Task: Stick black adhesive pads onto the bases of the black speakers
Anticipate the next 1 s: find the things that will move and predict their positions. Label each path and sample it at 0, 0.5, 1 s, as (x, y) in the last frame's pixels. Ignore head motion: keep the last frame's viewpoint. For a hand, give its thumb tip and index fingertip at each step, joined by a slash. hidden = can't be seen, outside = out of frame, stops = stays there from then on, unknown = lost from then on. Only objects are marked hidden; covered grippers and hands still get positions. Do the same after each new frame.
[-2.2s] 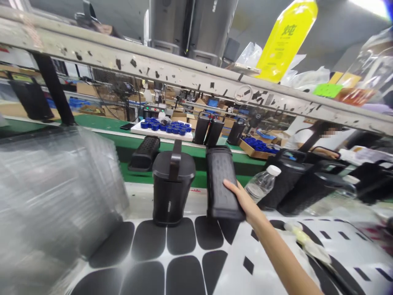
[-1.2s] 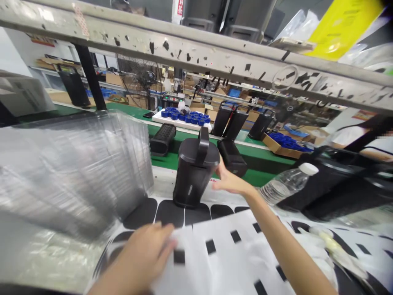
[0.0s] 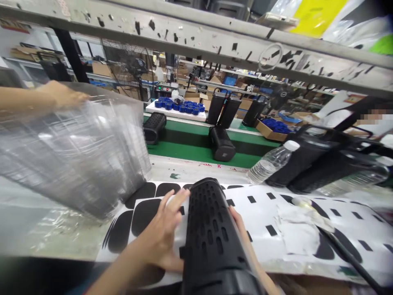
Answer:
black speaker with handle: (212, 238) (246, 242) hidden
left hand: (194, 263)/(181, 213) (230, 255)/(237, 195) unknown

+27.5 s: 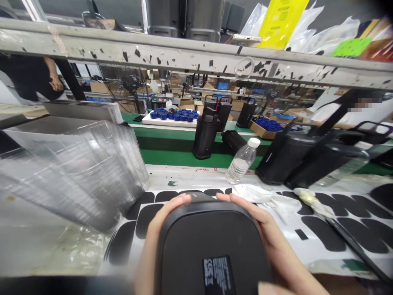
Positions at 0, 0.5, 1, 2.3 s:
black speaker with handle: (211, 238) (212, 230) (208, 227) (199, 220)
black adhesive pad: (212, 252) (223, 254) (218, 253) hidden
right hand: (250, 226)/(229, 203) (244, 214)/(224, 211) (223, 227)/(218, 215) (213, 266)/(208, 231)

